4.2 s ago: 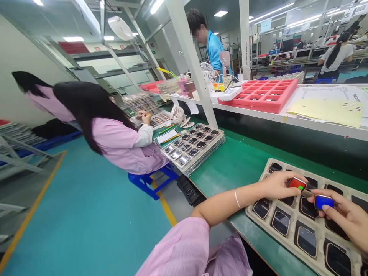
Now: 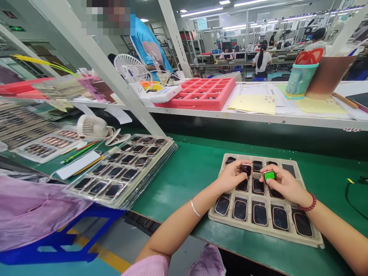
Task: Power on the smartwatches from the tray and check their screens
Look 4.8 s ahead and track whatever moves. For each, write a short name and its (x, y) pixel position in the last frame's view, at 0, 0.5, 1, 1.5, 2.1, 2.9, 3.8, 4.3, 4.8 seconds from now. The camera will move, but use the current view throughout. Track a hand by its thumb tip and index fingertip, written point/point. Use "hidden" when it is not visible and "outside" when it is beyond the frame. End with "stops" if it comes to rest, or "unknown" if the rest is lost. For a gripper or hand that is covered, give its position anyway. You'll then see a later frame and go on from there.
rose-gold smartwatch: (246, 169) (245, 169) (245, 170) (246, 169) (246, 169) (242, 162) (238, 158) (245, 167) (248, 172)
rose-gold smartwatch: (269, 176) (269, 175) (266, 174) (267, 175) (267, 175) (271, 168) (277, 161) (269, 169) (269, 173)
left hand: (249, 177)/(252, 164) (251, 176)/(251, 165) (250, 176)/(252, 165) (248, 177)/(252, 165) (248, 178)/(252, 165) (248, 172)/(246, 154) (233, 151)/(247, 161) (250, 177)/(251, 160) (249, 179)/(255, 165)
right hand: (266, 179)/(261, 173) (266, 180)/(261, 171) (266, 178)/(259, 167) (266, 179)/(260, 169) (266, 178)/(259, 170) (269, 175)/(265, 156) (283, 156)/(265, 163) (269, 175)/(263, 160) (265, 179)/(262, 168)

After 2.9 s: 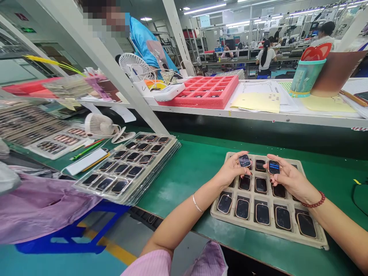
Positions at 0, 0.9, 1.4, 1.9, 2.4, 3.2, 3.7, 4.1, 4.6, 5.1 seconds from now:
rose-gold smartwatch: (244, 161) (241, 156) (248, 166) (251, 171) stops
rose-gold smartwatch: (274, 167) (281, 161) (272, 168) (272, 173) (272, 174) (270, 177) stops
left hand: (251, 171)/(248, 153) (235, 150)/(249, 159) (253, 177)/(253, 159) (252, 178)/(258, 164) (250, 178)/(258, 167) (251, 178)/(259, 168) stops
right hand: (272, 174)/(268, 156) (287, 156)/(268, 163) (272, 175)/(266, 159) (268, 178)/(265, 168) (268, 178)/(264, 169) (268, 181)/(262, 173) stops

